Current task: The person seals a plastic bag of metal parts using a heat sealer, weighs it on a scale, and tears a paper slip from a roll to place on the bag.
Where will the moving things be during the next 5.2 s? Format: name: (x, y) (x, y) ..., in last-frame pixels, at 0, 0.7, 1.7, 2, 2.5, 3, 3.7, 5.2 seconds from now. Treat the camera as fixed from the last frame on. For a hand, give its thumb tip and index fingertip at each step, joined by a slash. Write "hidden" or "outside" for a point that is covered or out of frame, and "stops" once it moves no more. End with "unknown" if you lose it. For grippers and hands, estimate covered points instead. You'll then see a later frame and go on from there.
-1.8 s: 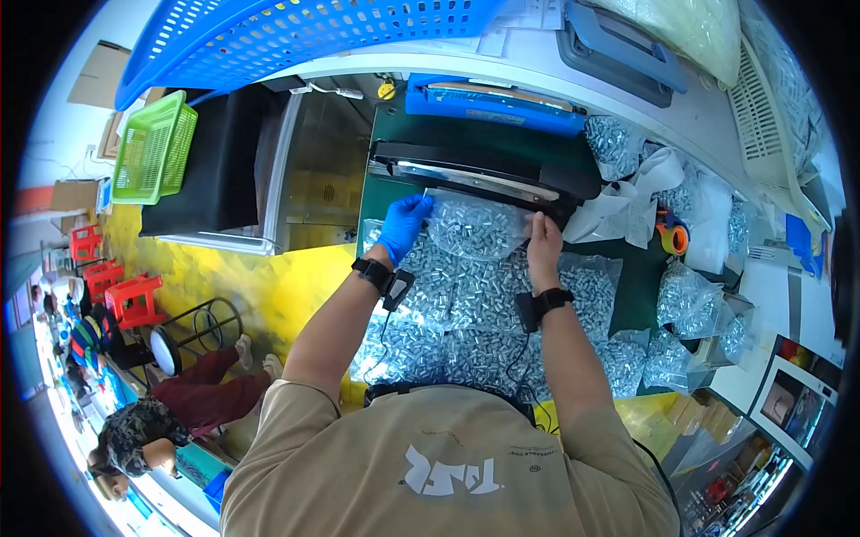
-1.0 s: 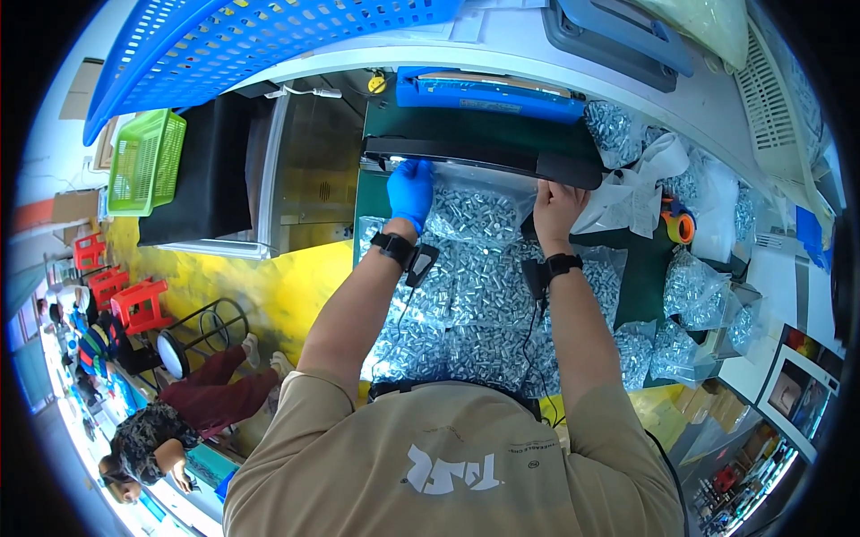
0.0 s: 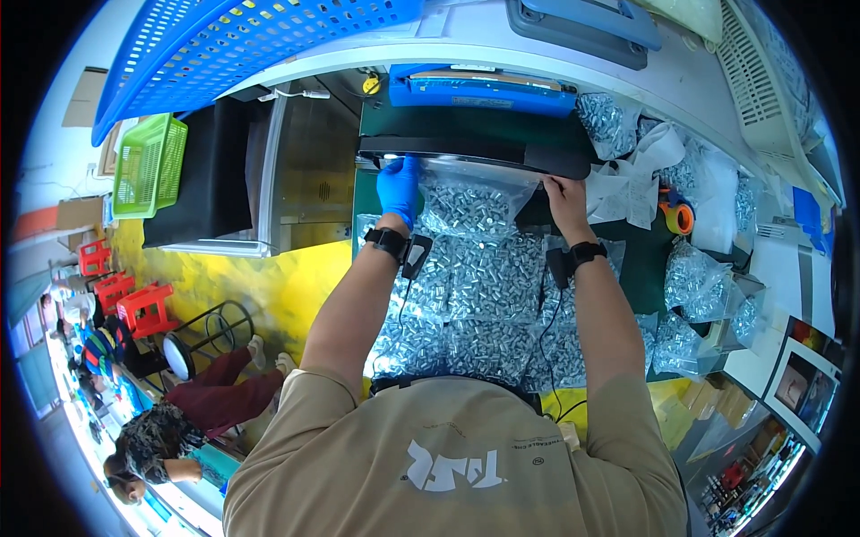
left hand: (413, 152)/(419, 161) (473, 129)/(461, 130) (472, 127)/(458, 135) (470, 128)/(455, 135) (461, 120)/(451, 119) (399, 217)/(400, 216) (395, 273)/(396, 268) (422, 266)/(424, 261)
right hand: (545, 177)/(546, 178) (551, 187)/(554, 149) (576, 255)/(573, 246) (581, 270)/(577, 262) (557, 264)/(552, 258) (559, 265)/(558, 258) (554, 183)/(553, 176) (534, 194)/(538, 191)

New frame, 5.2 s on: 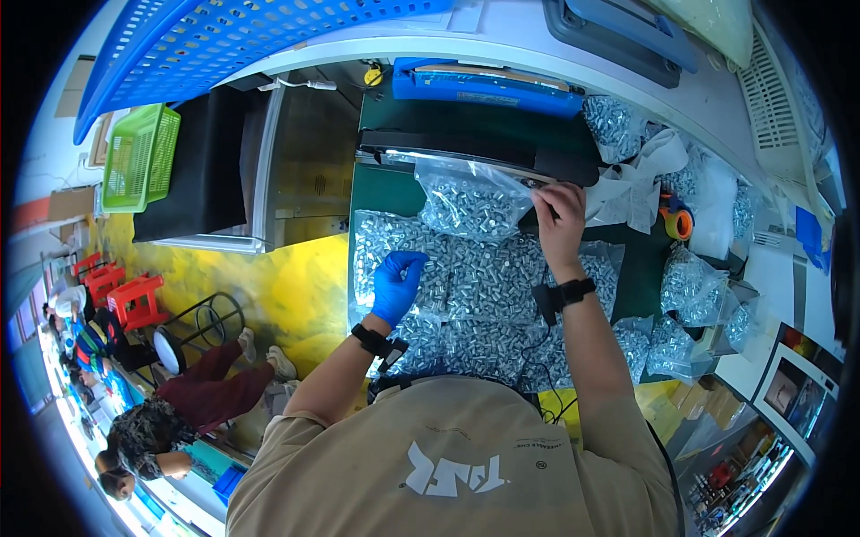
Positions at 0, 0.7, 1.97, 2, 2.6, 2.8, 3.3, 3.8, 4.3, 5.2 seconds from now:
clear plastic bag of metal parts: (473, 200) (473, 201) (484, 218) (487, 220) (644, 336) (654, 341) (640, 299) stops
left hand: (421, 264)/(423, 259) (424, 175)/(423, 170) (434, 207)/(441, 197) (435, 216)/(443, 206) (603, 346)/(605, 340) (627, 310)/(623, 311) (539, 270)/(531, 271) (505, 312)/(499, 308) (470, 314)/(467, 309) (419, 338)/(419, 331)
right hand: (538, 195)/(543, 193) (540, 194)/(539, 187) (534, 214)/(532, 207) (536, 222)/(535, 215) (679, 342)/(675, 338) (692, 325)/(690, 324) (633, 298)/(652, 286) (625, 303)/(647, 286) (637, 318)/(644, 309) (683, 372)/(681, 381)

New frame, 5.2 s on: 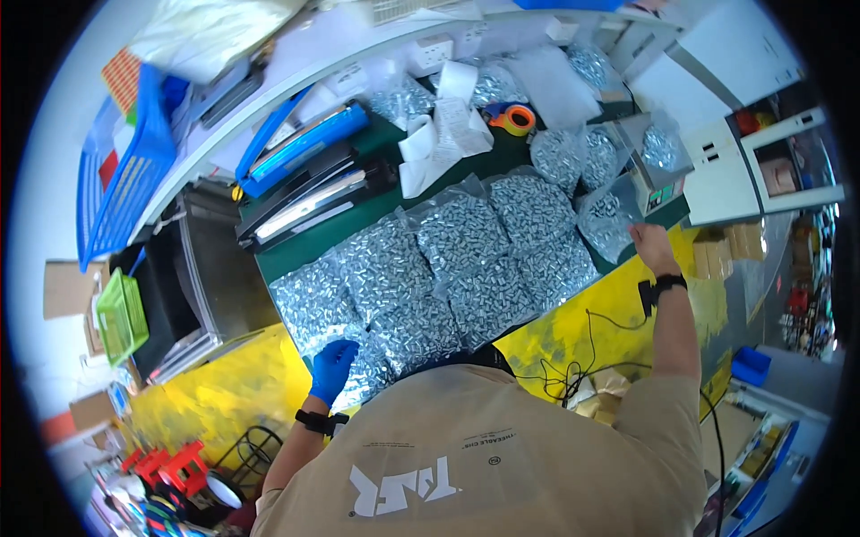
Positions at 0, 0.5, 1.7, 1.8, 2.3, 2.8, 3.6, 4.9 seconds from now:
clear plastic bag of metal parts: (609, 219) (521, 241) (318, 238) (318, 238) (328, 240) (323, 234) (343, 242) (332, 231)
left hand: (352, 350)/(354, 346) (365, 351)/(364, 347) (304, 257)/(298, 239) (307, 255)/(304, 244) (290, 250)/(291, 241) (288, 249)/(290, 245) (304, 240)/(312, 240) (283, 221)/(290, 227)
right hand: (631, 228)/(640, 238) (564, 231)/(587, 238) (351, 228)/(339, 212) (347, 227)/(337, 218) (379, 210)/(376, 215) (369, 199)/(365, 205) (377, 201)/(387, 216) (373, 176)/(375, 165)

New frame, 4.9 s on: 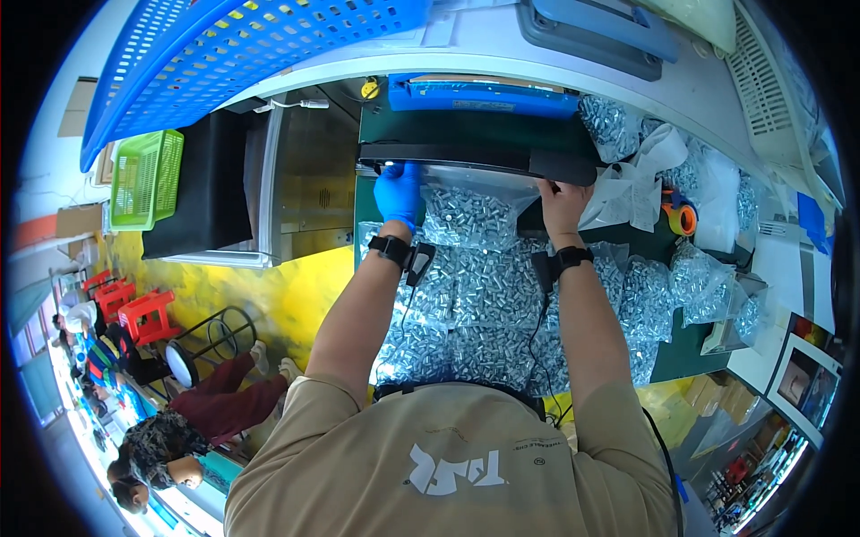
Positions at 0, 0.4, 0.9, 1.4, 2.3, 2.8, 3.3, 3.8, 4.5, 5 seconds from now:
left hand: (414, 159)/(415, 167) (458, 125)/(453, 129) (483, 137)/(468, 144) (482, 136)/(467, 142) (477, 124)/(464, 125) (385, 280)/(384, 274) (361, 306)/(366, 311) (389, 296)/(394, 304) (389, 284)/(395, 275) (408, 271)/(411, 255)
right hand: (543, 179)/(552, 169) (568, 166)/(556, 153) (576, 151)/(561, 144) (600, 220)/(579, 223) (587, 309)/(576, 310) (565, 316)/(558, 318) (536, 296)/(537, 293) (542, 276)/(542, 275) (545, 172)/(549, 170) (543, 178)/(551, 173)

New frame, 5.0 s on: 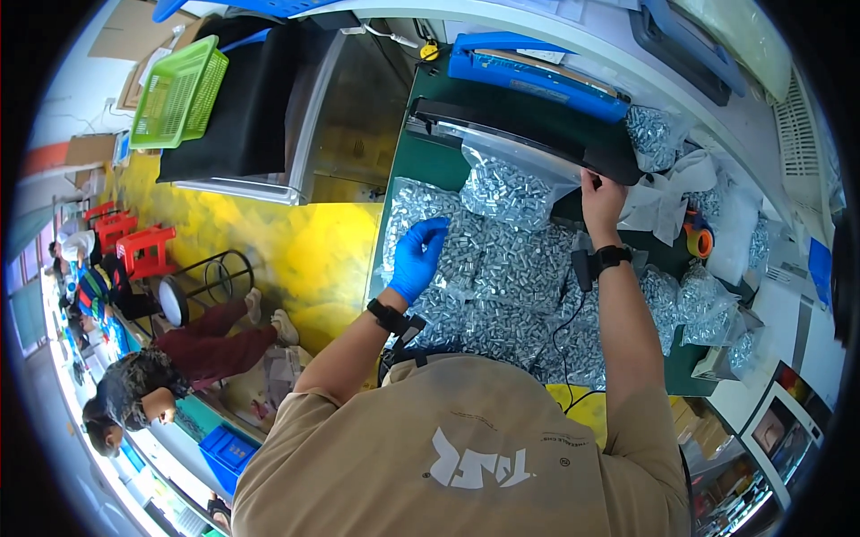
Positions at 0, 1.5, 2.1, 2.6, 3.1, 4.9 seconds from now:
clear plastic bag of metal parts: (513, 185) (517, 180) (636, 334) (677, 381) (682, 368) (671, 374)
left hand: (440, 233)/(445, 218) (501, 209)/(492, 167) (597, 336)/(587, 319) (644, 391)/(636, 387) (586, 369)/(588, 362) (399, 312)/(402, 299)
right hand: (583, 172)/(591, 169) (519, 212)/(546, 184) (632, 353)/(644, 345) (674, 382)/(685, 381) (667, 353)/(683, 360) (708, 335)/(710, 342)

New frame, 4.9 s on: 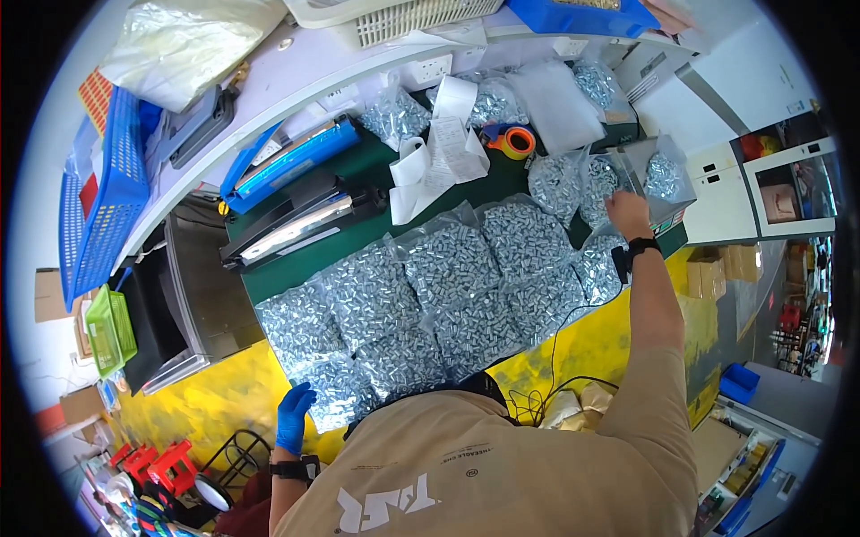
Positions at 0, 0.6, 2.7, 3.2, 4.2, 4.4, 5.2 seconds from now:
clear plastic bag of metal parts: (601, 188) (610, 228) (302, 262) (316, 261) (329, 260) (334, 258) (324, 252)
left hand: (309, 398)/(310, 387) (327, 412)/(328, 404) (277, 283)/(279, 270) (289, 276)/(286, 263) (283, 268)/(286, 269) (291, 261)/(297, 263) (281, 255)/(285, 253)
right hand: (607, 202)/(618, 206) (647, 202)/(649, 220) (344, 247)/(337, 238) (351, 239)/(346, 232) (363, 224)/(367, 236) (362, 218)/(368, 231) (358, 212)/(359, 217)

